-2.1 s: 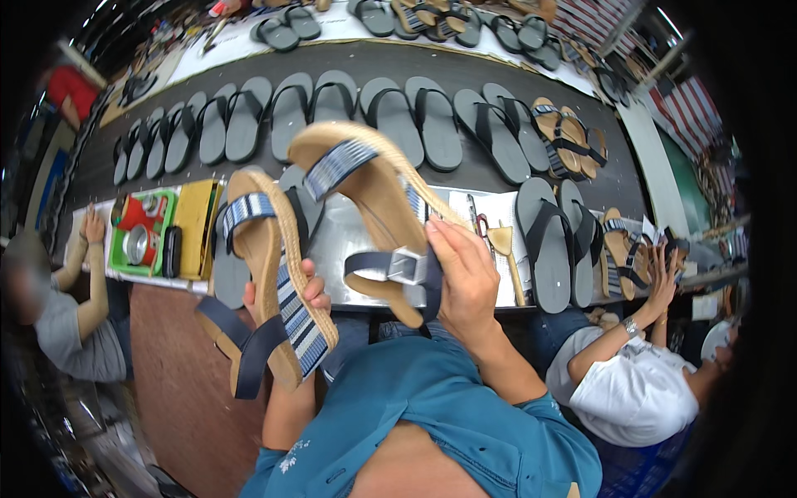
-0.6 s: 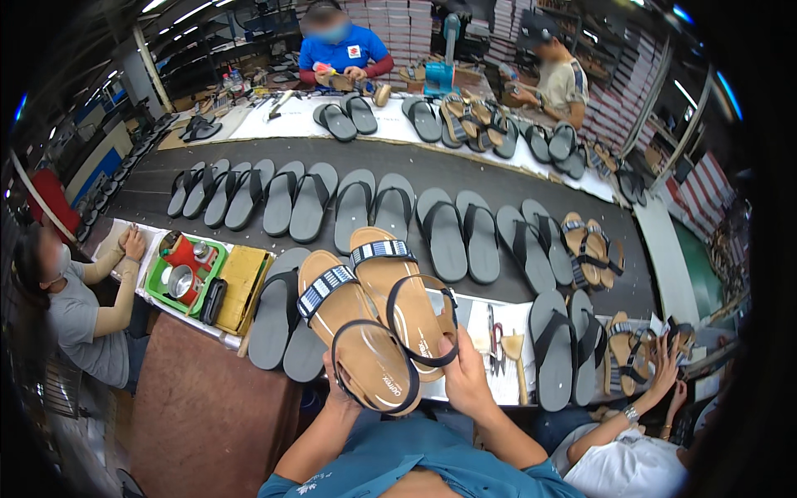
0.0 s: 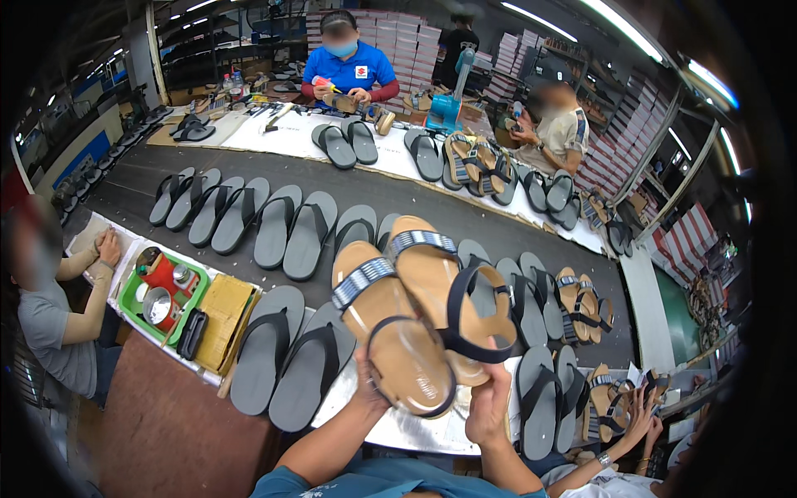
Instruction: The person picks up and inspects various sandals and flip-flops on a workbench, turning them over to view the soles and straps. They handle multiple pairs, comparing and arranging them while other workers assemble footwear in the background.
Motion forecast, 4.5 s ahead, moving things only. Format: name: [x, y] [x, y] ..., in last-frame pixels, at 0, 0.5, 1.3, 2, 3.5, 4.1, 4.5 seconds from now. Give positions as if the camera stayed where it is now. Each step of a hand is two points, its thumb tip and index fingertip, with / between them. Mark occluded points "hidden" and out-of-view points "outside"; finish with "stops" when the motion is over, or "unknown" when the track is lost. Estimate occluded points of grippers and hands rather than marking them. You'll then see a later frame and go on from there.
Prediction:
blue striped wedge sandal: [390, 329] [437, 235] [386, 142] [386, 142] [386, 142] [386, 142] hidden
blue striped wedge sandal: [446, 296] [454, 209] [406, 141] [406, 141] [406, 141] [406, 141] hidden
gray flip-flop with black straps: [537, 401] [537, 401] [537, 401] [537, 401] [530, 409] [530, 426] [550, 401]
gray flip-flop with black straps: [567, 398] [567, 398] [567, 398] [567, 398] [564, 404] [562, 416] [570, 400]
left hand: [360, 341]/[408, 323] [432, 297]/[429, 279] [456, 319]/[451, 296] [449, 342]/[456, 319] [337, 421]/[333, 388] [334, 416]/[330, 386] [341, 423]/[336, 387]
right hand: [474, 395]/[486, 358] [454, 258]/[486, 219] [407, 201]/[411, 184] [607, 305]/[614, 310] [554, 411]/[557, 408] [553, 433]/[558, 426] [568, 409]/[574, 405]

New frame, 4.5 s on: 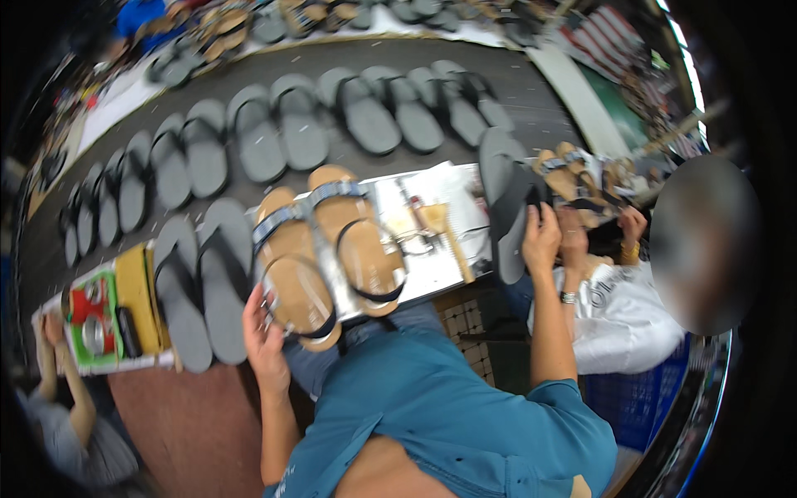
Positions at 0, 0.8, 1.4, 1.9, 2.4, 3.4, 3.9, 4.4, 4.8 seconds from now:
blue striped wedge sandal: [294, 268] [294, 268] [294, 268] [297, 273] [284, 266] [348, 167] [355, 169] [258, 289] [226, 286]
blue striped wedge sandal: [357, 239] [359, 233] [354, 222] [353, 235] stops
gray flip-flop with black straps: [506, 205] [488, 212] stops
left hand: [275, 325]/[256, 288] [355, 277]/[312, 228] [338, 278]/[307, 226] [289, 311]/[290, 304] [286, 329]/[282, 321] [349, 316]/[323, 285] [358, 310]/[341, 286] [228, 341]/[258, 279] [217, 343]/[225, 298]
right hand: [530, 210]/[535, 205] [411, 250]/[396, 231] [415, 239]/[399, 230] [377, 260]/[370, 217] [395, 234]/[392, 197] [374, 266]/[341, 238] [381, 270]/[343, 243] [318, 342]/[302, 296] [447, 263]/[452, 251]

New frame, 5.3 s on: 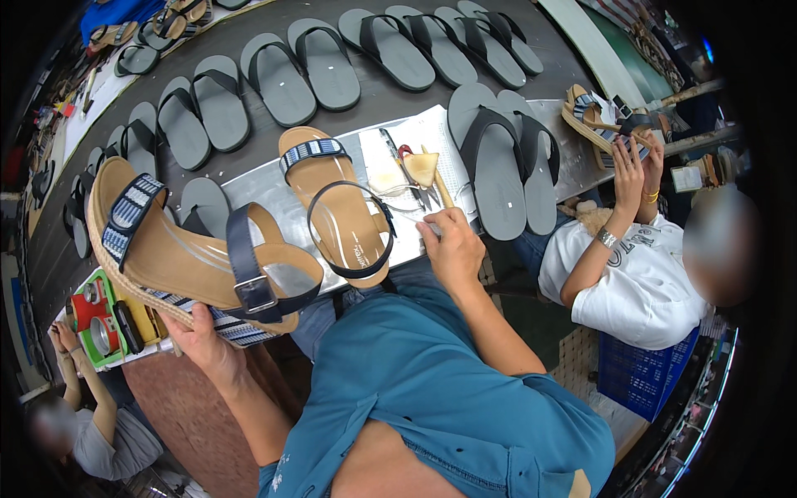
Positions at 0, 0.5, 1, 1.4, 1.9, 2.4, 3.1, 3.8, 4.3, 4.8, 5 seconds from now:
blue striped wedge sandal: [193, 264] [165, 281] [135, 284] [139, 264] [214, 255] [247, 240] [171, 228] stops
blue striped wedge sandal: [335, 205] [335, 205] [335, 205] [335, 205] [335, 205] [324, 197] [329, 137] [272, 162] [219, 188] [228, 193] [227, 201]
left hand: [199, 303]/[167, 277] [203, 297]/[152, 273] [217, 300]/[148, 279] [215, 285]/[161, 264] [215, 272]/[216, 246] [231, 266]/[229, 251] [335, 288]/[331, 255] [309, 283]/[263, 213] [221, 253]/[243, 222] stops
right hand: [422, 227]/[431, 222] [418, 201]/[421, 196] [276, 292]/[242, 283] [269, 278]/[248, 259] [373, 172]/[365, 125] [370, 212]/[362, 218] [389, 208]/[356, 172] [335, 234]/[328, 185] [289, 304]/[272, 241] [315, 289]/[301, 229] [319, 287]/[306, 222]

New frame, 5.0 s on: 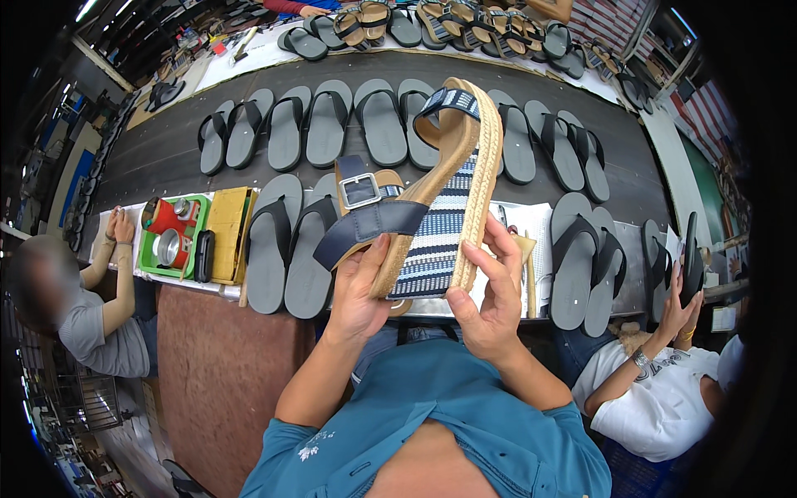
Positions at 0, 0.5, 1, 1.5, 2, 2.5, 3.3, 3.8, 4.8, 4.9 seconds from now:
blue striped wedge sandal: [389, 187] [389, 187] [389, 187] [389, 187] [389, 187] [389, 187] [373, 235] [368, 227] [292, 188] [314, 184]
blue striped wedge sandal: [438, 199] [432, 224] [454, 264] [458, 276] [481, 238] [490, 224] [487, 222] [479, 217] [552, 167] [527, 153]
left hand: [374, 238]/[400, 226] [354, 231]/[383, 225] [426, 252]/[417, 206] [436, 258]/[433, 219] [463, 282]/[451, 210] [412, 340]/[404, 313] [342, 273]/[370, 257] [326, 277]/[368, 243] [291, 213]/[266, 193] [291, 215]/[301, 184]
right hand: [446, 294]/[462, 243] [477, 262]/[514, 214] [470, 252]/[461, 244] [477, 250]/[481, 296] [508, 262]/[495, 230] [514, 230]/[457, 221] [517, 234]/[459, 221] [529, 240]/[473, 216] [587, 210]/[570, 185] [563, 207]/[533, 182]

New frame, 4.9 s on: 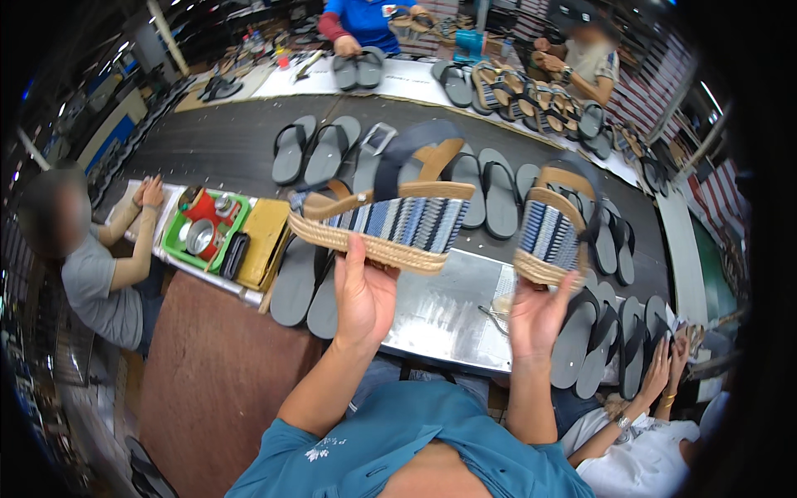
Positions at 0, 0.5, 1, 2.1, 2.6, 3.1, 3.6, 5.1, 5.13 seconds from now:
blue striped wedge sandal: [384, 218] [429, 227] [388, 269] [360, 263] [479, 191] [451, 131] [319, 89] stops
blue striped wedge sandal: [554, 227] [494, 233] [493, 289] [433, 245] [527, 159] [466, 108] [358, 72] stops
gray flip-flop with black straps: [603, 244] [603, 244] [603, 244] [603, 244] hidden hidden hidden [542, 181] [510, 190]
gray flip-flop with black straps: [623, 251] [623, 251] [623, 251] [623, 251] hidden hidden hidden [564, 250] [538, 256]
left hand: [352, 239]/[362, 215] [397, 266]/[429, 246] [366, 272]/[418, 271] [310, 284]/[380, 239] [444, 223]/[497, 205] [503, 240]/[502, 223] [500, 246]/[500, 232] [488, 278]/[474, 240] [481, 283]/[464, 243]
right hand: [575, 275]/[553, 252] [519, 274]/[489, 253] [525, 282]/[479, 273] [467, 240]/[440, 240] [497, 260]/[576, 226] [468, 131]/[481, 96] [342, 163]/[341, 154] [601, 241]/[605, 247] [575, 253]/[580, 258]

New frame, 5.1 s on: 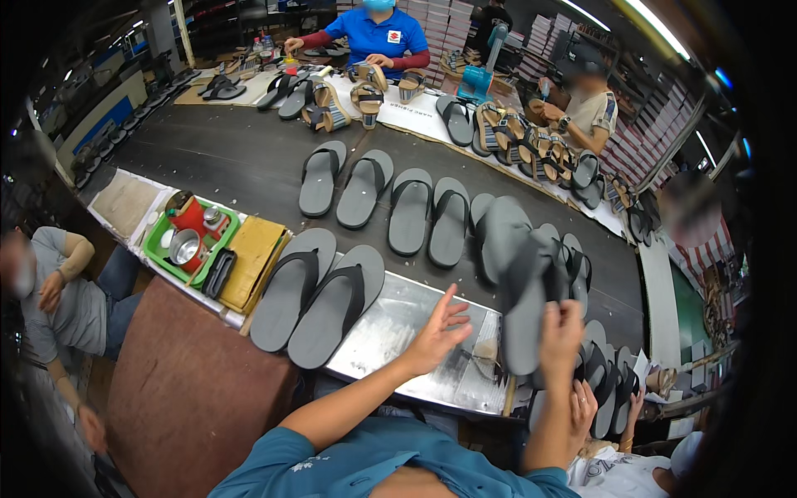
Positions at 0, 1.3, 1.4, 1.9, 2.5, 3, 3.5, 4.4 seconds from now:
gray flip-flop with black straps: [506, 239] [481, 262] [477, 267] [474, 299] [477, 294] [480, 288] [470, 319] [482, 279]
gray flip-flop with black straps: [524, 305] [463, 159] [425, 134] [319, 120] [353, 90] [349, 127] [334, 111] [380, 121]
left hand: [467, 328]/[453, 285] [470, 277]/[459, 247] [469, 277]/[458, 245] [473, 288]/[467, 252] [475, 289]/[467, 252] [474, 286]/[466, 251] [473, 294]/[474, 268] [472, 286]/[464, 253]
right hand: [560, 305]/[565, 309] [508, 244]/[506, 212] [466, 207]/[473, 181] [332, 145]/[347, 130] [360, 115]/[378, 102] [366, 158]/[377, 138] [336, 131]/[353, 125] [394, 146]/[409, 138]

